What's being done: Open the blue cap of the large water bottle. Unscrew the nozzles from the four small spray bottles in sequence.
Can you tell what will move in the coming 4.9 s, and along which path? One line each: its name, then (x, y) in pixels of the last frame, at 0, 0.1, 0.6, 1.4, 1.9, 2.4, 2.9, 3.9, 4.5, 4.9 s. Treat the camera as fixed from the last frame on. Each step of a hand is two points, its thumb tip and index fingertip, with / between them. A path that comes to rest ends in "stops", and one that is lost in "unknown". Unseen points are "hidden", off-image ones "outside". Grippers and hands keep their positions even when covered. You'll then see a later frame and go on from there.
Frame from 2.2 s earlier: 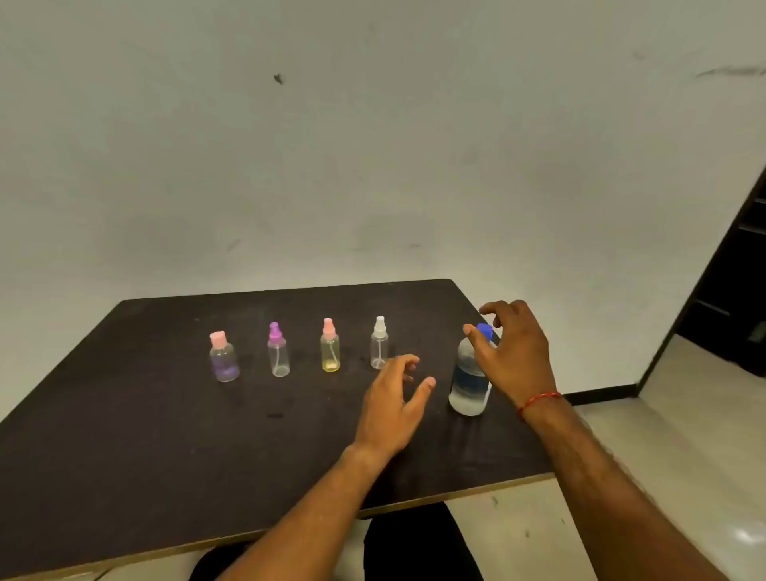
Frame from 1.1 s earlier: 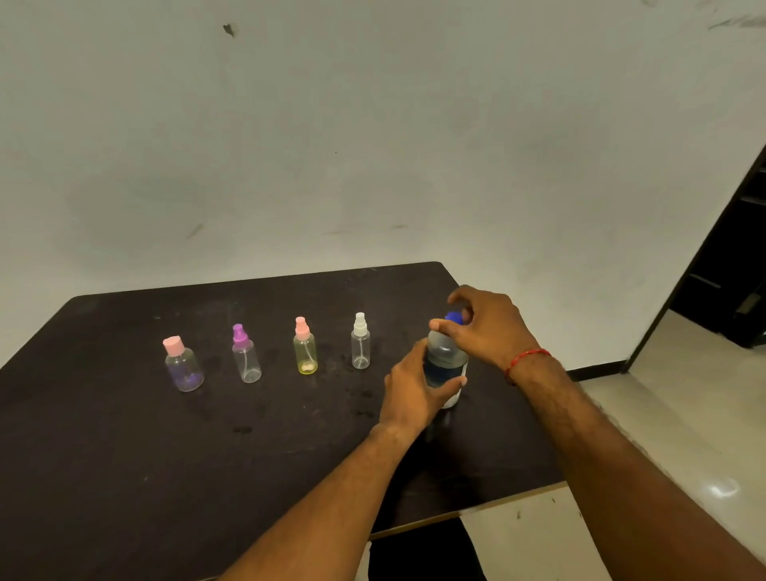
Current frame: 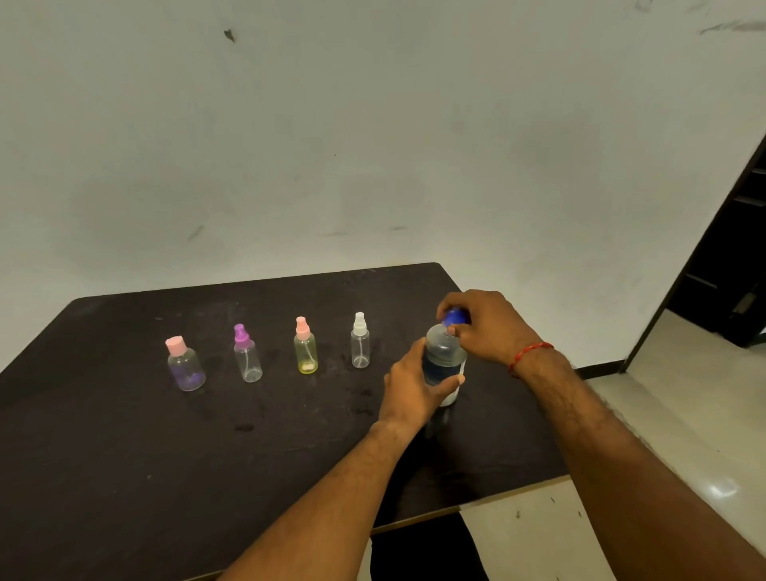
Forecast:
blue bottle cap: (456, 317) (465, 317) (467, 399) (462, 412) (458, 420) stops
left hand: (464, 377)/(437, 341) (465, 377)/(438, 340) (460, 381)/(434, 340) (370, 380)/(355, 363) (362, 366)/(350, 352) (364, 348)/(364, 344) (357, 348)/(360, 335) (366, 343)/(362, 329) stops
right hand: (449, 331)/(439, 321) (459, 333)/(453, 319) (460, 408)/(473, 379) (444, 419)/(451, 406) (358, 345)/(364, 322) (354, 333)/(351, 327) (346, 320)/(353, 320) (345, 321)/(357, 319) (360, 332)/(350, 321) (356, 322)/(356, 318)

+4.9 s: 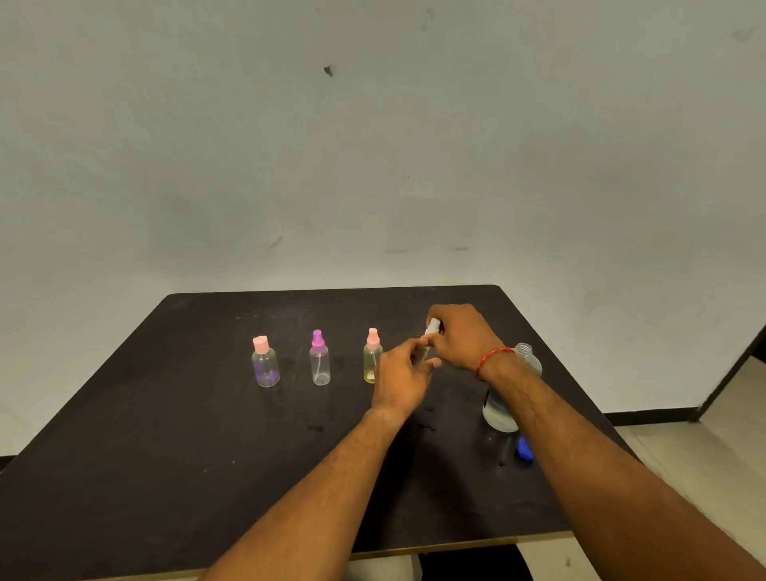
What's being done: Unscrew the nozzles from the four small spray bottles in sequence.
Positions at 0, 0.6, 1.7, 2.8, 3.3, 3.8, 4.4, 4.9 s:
white spray nozzle: (432, 327) (430, 323) (439, 310) (438, 363) stops
left hand: (438, 360)/(432, 347) (436, 357)/(429, 347) (436, 357)/(428, 353) (425, 372)/(423, 361) (429, 370)/(423, 359) (424, 377)/(423, 361) stops
right hand: (428, 338)/(429, 334) (420, 337)/(426, 325) (431, 325)/(430, 311) (443, 375)/(441, 368) (445, 370)/(443, 370) (440, 369)/(440, 367) (444, 376)/(443, 374) (440, 377)/(440, 379)

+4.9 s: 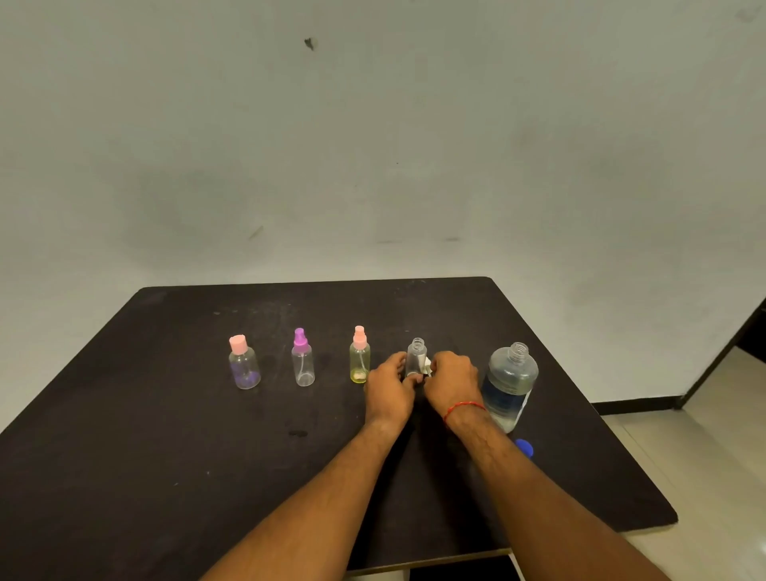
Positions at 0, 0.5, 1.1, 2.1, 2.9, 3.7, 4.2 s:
small clear bottle: (415, 358) (399, 361) stops
left hand: (414, 379)/(415, 360) (377, 369)/(368, 361) (356, 370)/(340, 355) (365, 358)/(360, 349) stops
right hand: (431, 377)/(430, 380) (423, 346)/(426, 346) (359, 335)/(368, 329) (353, 333)/(354, 333) (359, 331)/(358, 315) (347, 334)/(361, 304) (349, 332)/(360, 314)

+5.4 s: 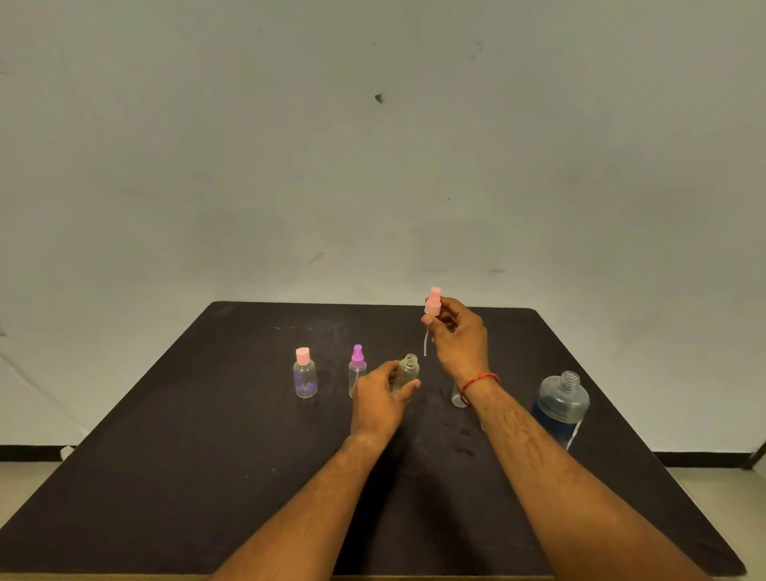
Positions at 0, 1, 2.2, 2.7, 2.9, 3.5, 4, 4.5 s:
pink spray nozzle: (433, 303) (430, 366) (423, 379) (420, 383) stops
left hand: (418, 383)/(406, 364) (417, 386)/(407, 372) (418, 391)/(412, 370) (418, 392)/(412, 370) (415, 395)/(411, 372) (405, 398)/(385, 373) (382, 396)/(368, 379) (353, 388)/(336, 371)
right hand: (426, 316)/(430, 300) (430, 383)/(431, 376) (427, 399)/(420, 387) (420, 398)/(420, 388) (420, 401)/(420, 389) (422, 402)/(423, 393) (416, 393)/(417, 387) (371, 375)/(376, 360)

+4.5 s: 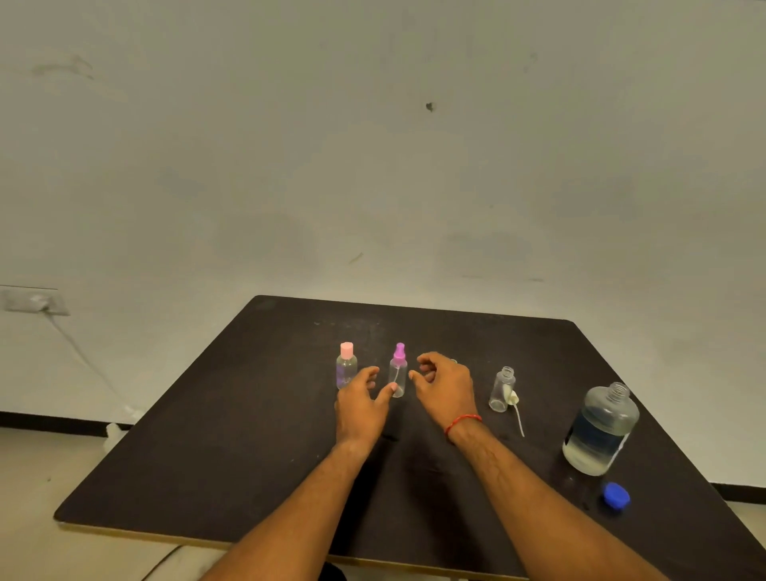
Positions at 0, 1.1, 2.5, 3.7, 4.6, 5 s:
purple spray nozzle: (400, 352) (399, 345) (402, 338) (423, 307) (410, 369) (412, 377)
left hand: (394, 384)/(377, 368) (405, 369)/(399, 359) (406, 362)/(400, 351) (405, 373)/(394, 357) stops
right hand: (413, 372)/(419, 359) (397, 356)/(394, 353) (392, 346)/(407, 330) (418, 311)/(420, 301) (409, 365)/(412, 374) (415, 371)/(414, 386)

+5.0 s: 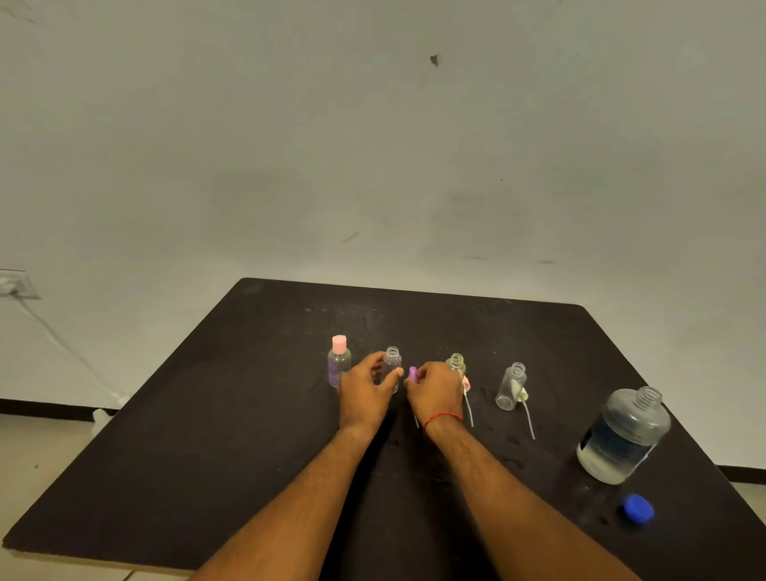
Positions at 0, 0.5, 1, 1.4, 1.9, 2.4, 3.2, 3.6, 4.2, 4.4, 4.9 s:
left hand: (400, 372)/(390, 354) (400, 371)/(388, 353) (401, 376)/(385, 351) (385, 376)/(369, 357) (349, 371)/(343, 366) (341, 372)/(321, 350) (349, 360)/(346, 356) (349, 362)/(344, 356) (350, 365)/(343, 357) (351, 361)/(344, 354) (355, 363)/(349, 359)
right hand: (415, 367)/(414, 383) (413, 369)/(415, 381) (414, 376)/(415, 396) (421, 392)/(416, 403) (390, 373)/(391, 367) (354, 358)/(358, 347) (332, 337)/(342, 339) (341, 345)/(334, 337) (339, 348)/(333, 314) (326, 336)/(339, 316) (331, 339)/(338, 323)

